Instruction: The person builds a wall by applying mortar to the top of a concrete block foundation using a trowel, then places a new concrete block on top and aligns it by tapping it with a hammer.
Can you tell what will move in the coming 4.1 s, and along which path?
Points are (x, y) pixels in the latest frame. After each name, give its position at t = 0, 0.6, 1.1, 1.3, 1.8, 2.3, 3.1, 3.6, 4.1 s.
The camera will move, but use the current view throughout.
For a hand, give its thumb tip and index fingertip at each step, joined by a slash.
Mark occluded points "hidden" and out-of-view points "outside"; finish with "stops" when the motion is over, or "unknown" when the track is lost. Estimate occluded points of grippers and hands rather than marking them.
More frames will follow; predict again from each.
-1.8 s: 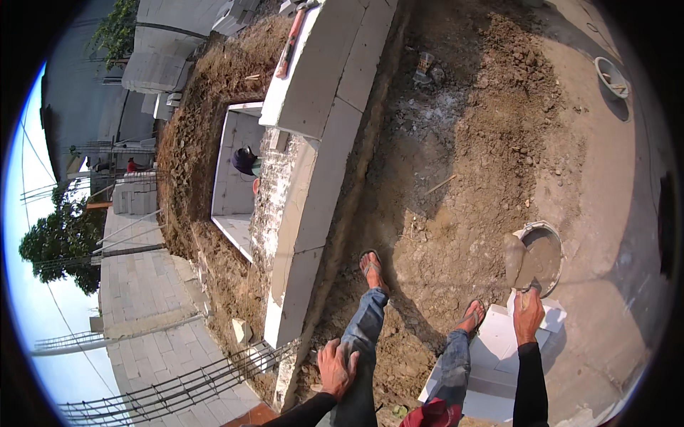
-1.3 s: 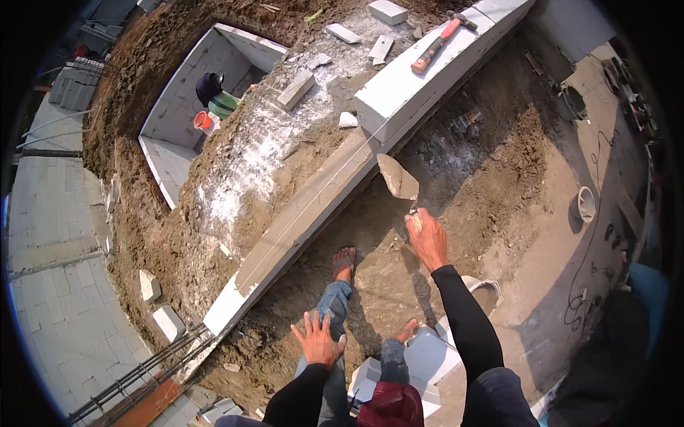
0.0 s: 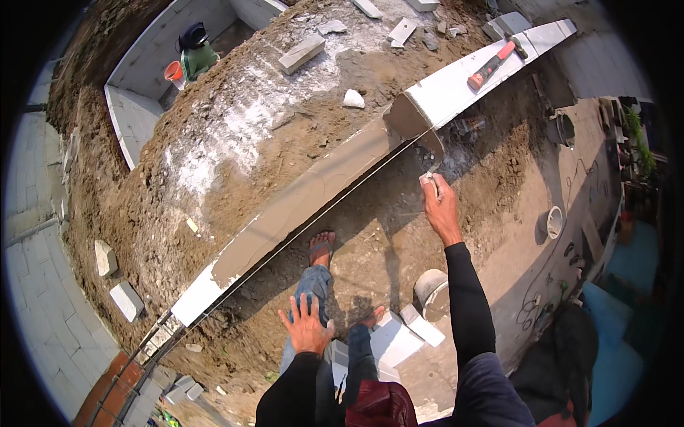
mortar trowel with wooden handle: (430, 147) (430, 139) (425, 136) (421, 147) (407, 134) (408, 126) (437, 166) (454, 164) (417, 142)
right hand: (426, 182)/(428, 185) (424, 171)/(428, 166) (414, 165)/(416, 164) (412, 177)/(417, 176) (404, 170)/(412, 167) (408, 160)/(417, 157) (436, 196)/(443, 188) (453, 205)/(460, 195) (417, 172)/(426, 167)

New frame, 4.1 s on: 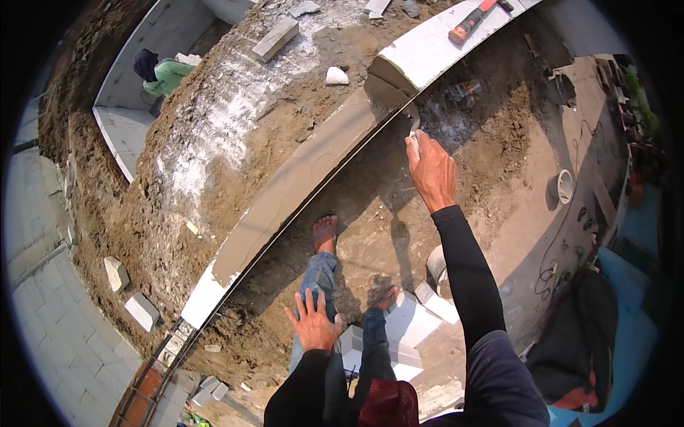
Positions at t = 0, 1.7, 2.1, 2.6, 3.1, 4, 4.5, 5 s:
mortar trowel with wooden handle: (406, 110) (448, 187) (453, 300) (444, 294) stops
left hand: (338, 317)/(320, 293) (332, 316)/(317, 292) (319, 320)/(308, 293) (321, 315)/(325, 291) (338, 299)/(350, 274) (382, 333)/(393, 317) (364, 324)/(371, 303) (375, 317)/(383, 296)
right hand: (410, 142)/(419, 136) (441, 224)/(448, 219) (442, 314)/(447, 316) (438, 307)/(443, 313) (370, 370)/(356, 373) (375, 350)/(392, 342) (372, 366)/(381, 349) (369, 371)/(376, 361)

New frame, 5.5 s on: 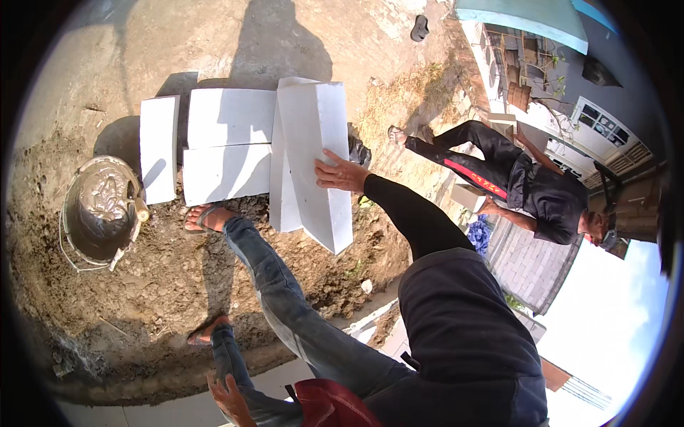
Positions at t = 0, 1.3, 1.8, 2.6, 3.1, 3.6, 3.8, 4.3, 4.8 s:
long white concrete block: (321, 162) (294, 168) (227, 222) outside outside outside outside (215, 425) (211, 417)
left hand: (227, 376)/(209, 373) (219, 377)/(189, 368) (293, 397)/(264, 402) outside outside outside outside outside (279, 423)/outside
right hand: (327, 175)/(317, 177) (300, 213)/(325, 177) (296, 238)/(291, 176) outside outside outside outside outside outside

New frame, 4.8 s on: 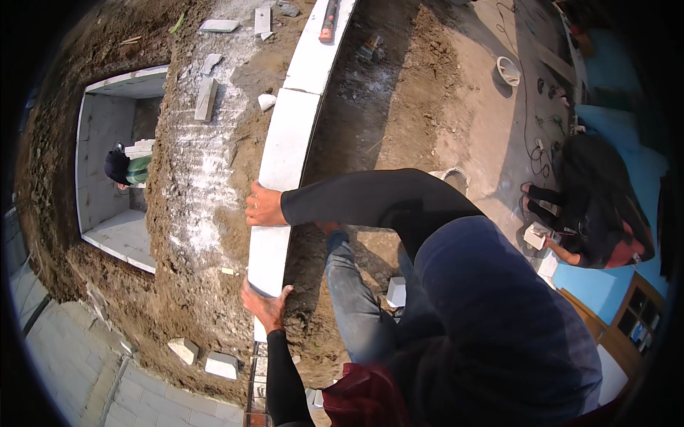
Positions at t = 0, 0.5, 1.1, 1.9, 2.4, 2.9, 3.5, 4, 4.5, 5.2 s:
hammer with red and black handle: (330, 17) (330, 17) (330, 17) (396, 95) (428, 288) (397, 266) (400, 252) (398, 237) (344, 122) (342, 231)
long white concrete block: (277, 190) (279, 188) (276, 193) (273, 197) (261, 188) (245, 211) (247, 174) (261, 165) (267, 164) (264, 169)
left hand: (292, 287)/(245, 277) (291, 287)/(246, 275) (289, 288)/(244, 277) (290, 302)/(247, 294) (318, 343)/(293, 336) (282, 280)/(253, 278) (276, 260)/(251, 255) (279, 254)/(251, 252) (281, 255)/(255, 254) (282, 254)/(245, 254)
right hand: (261, 218)/(254, 214) (265, 219)/(255, 215) (242, 157)/(240, 124) (369, 145)/(379, 142) (424, 302)/(424, 304) (397, 275)/(397, 277) (395, 263)/(396, 260) (399, 249)/(399, 236) (360, 136)/(373, 117) (365, 250)/(372, 239)

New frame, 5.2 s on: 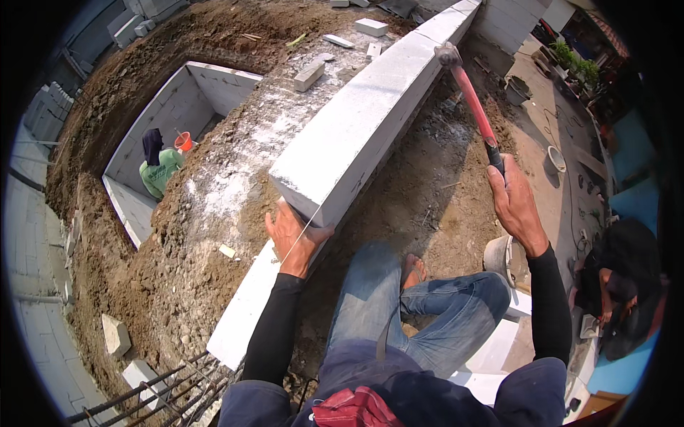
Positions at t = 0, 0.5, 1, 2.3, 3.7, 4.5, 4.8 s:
hammer with red and black handle: (474, 107) (312, 300) (319, 273) (335, 256) (452, 42) (383, 266) (333, 298)
long white concrete block: (355, 126) (363, 121) (360, 126) (349, 118) (357, 110) (350, 104) (352, 110)
left hand: (333, 227)/(285, 197) (337, 223)/(293, 194) (336, 221)/(300, 195) (334, 223)/(293, 196) (327, 220)/(294, 196) (317, 212)/(285, 191) (333, 217)/(292, 183)
right hand: (492, 172)/(497, 166) (372, 313)/(389, 298) (358, 314)/(380, 304) (375, 295)/(400, 286) (455, 78)/(461, 72) (398, 303)/(404, 295) (364, 335)/(364, 314)

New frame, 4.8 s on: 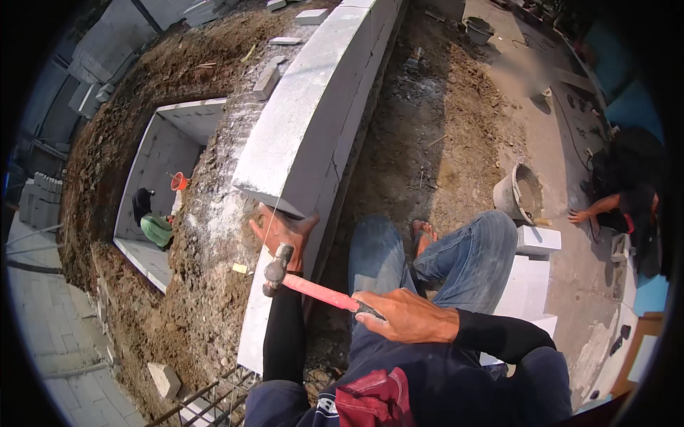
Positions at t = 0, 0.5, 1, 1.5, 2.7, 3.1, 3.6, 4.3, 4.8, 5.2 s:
hammer with red and black handle: (321, 292) (296, 291) (345, 285) outside (329, 48) (324, 47) (332, 63) (355, 10) (407, 163) (311, 262)
long white concrete block: (299, 112) (292, 128) (305, 113) (291, 113) (293, 125) (294, 122) (294, 117) (296, 117) (300, 126) (296, 128)
left hand: (312, 217)/(264, 200) (314, 221)/(275, 208) (317, 224)/(262, 212) (308, 225)/(253, 215) (314, 225)/(264, 209) (312, 223)/(271, 210) (312, 221)/(266, 211) (313, 223)/(260, 212) (319, 219)/(263, 208) (317, 222)/(270, 206)
right hand: (359, 320)/(356, 300) (336, 303)/(336, 283) (385, 310)/(372, 282) (422, 28)/(422, 28) (361, 57)/(362, 45) (368, 82)/(369, 70) (370, 72)/(367, 58) (379, 27)/(383, 19) (426, 204)/(425, 190) (351, 290)/(349, 271)

